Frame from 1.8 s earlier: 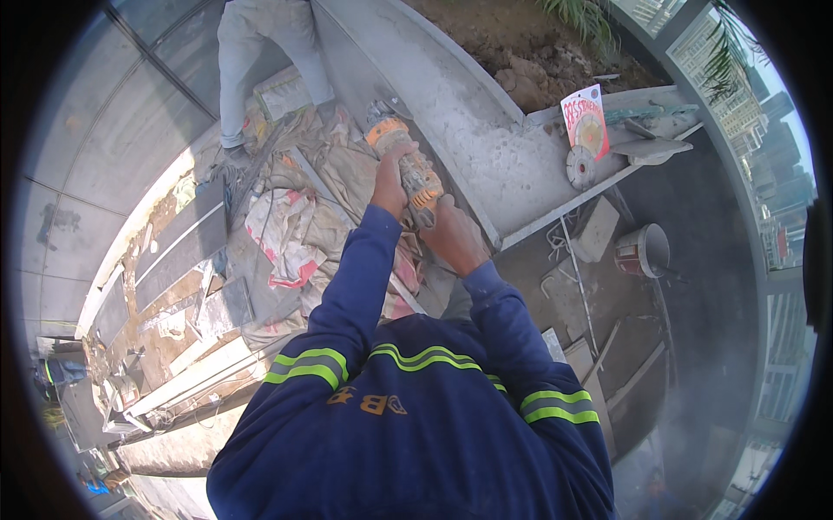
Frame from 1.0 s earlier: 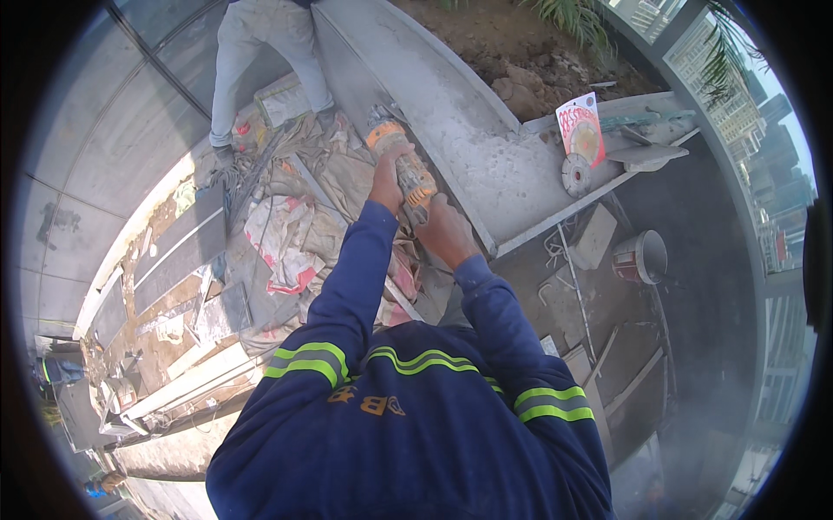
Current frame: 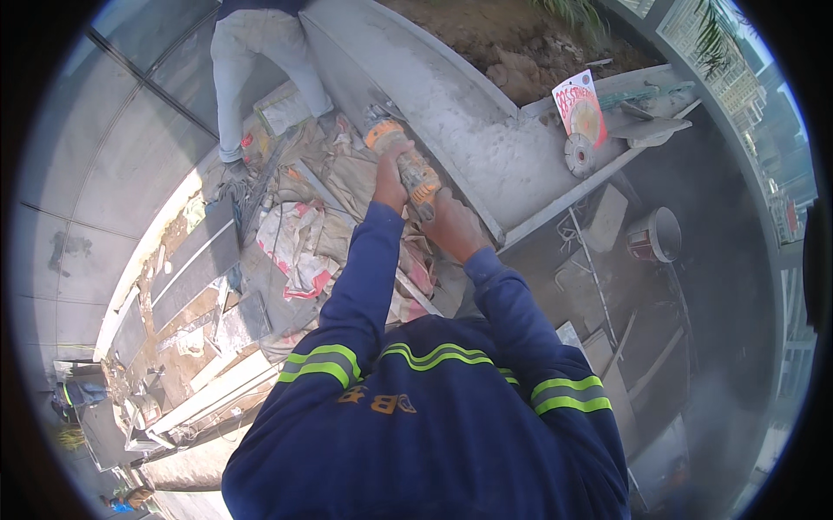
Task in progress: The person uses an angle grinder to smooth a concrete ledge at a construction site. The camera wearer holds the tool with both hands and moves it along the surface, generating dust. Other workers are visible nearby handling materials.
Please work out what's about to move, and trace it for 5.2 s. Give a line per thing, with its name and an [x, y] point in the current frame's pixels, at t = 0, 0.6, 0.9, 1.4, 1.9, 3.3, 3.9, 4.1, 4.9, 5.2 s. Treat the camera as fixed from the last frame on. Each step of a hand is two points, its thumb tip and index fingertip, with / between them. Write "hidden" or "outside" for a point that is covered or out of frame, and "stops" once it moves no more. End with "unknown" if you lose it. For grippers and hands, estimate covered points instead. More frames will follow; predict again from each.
right hand: [430, 223]/[443, 205] [434, 229]/[445, 214] [429, 223]/[442, 207] [425, 237]/[444, 216] [421, 239]/[446, 220] [438, 240]/[448, 223] [436, 230]/[445, 216] [440, 239]/[448, 222] [440, 237]/[447, 221] [433, 228]/[446, 212]

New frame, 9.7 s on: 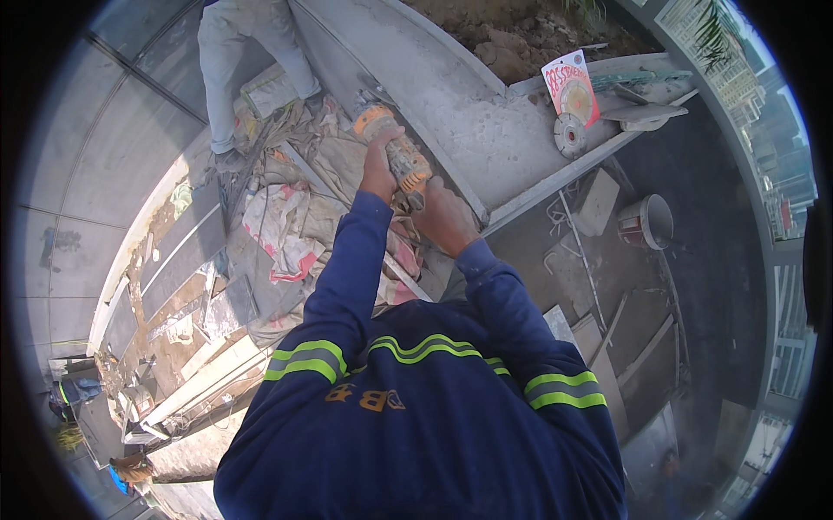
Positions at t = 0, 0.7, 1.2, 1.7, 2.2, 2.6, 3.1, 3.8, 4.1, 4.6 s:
orange and gray angle grinder: [394, 148] [400, 162] [396, 153] [397, 151] [401, 164] [400, 162] [397, 151] [400, 163] [402, 164] [399, 155]
left hand: [398, 129]/[401, 129] [403, 142]/[404, 144] [399, 133]/[400, 133] [400, 133]/[401, 132] [403, 143]/[404, 143] [403, 143]/[405, 143] [400, 132]/[404, 133] [405, 144]/[408, 145] [405, 147]/[408, 148] [402, 137]/[406, 137]
right hand: [418, 213]/[435, 196] [418, 224]/[443, 209] [424, 218]/[436, 201] [425, 219]/[436, 200] [423, 228]/[445, 211] [421, 226]/[443, 209] [421, 218]/[438, 201] [429, 230]/[445, 211] [430, 232]/[446, 212] [422, 220]/[438, 202]

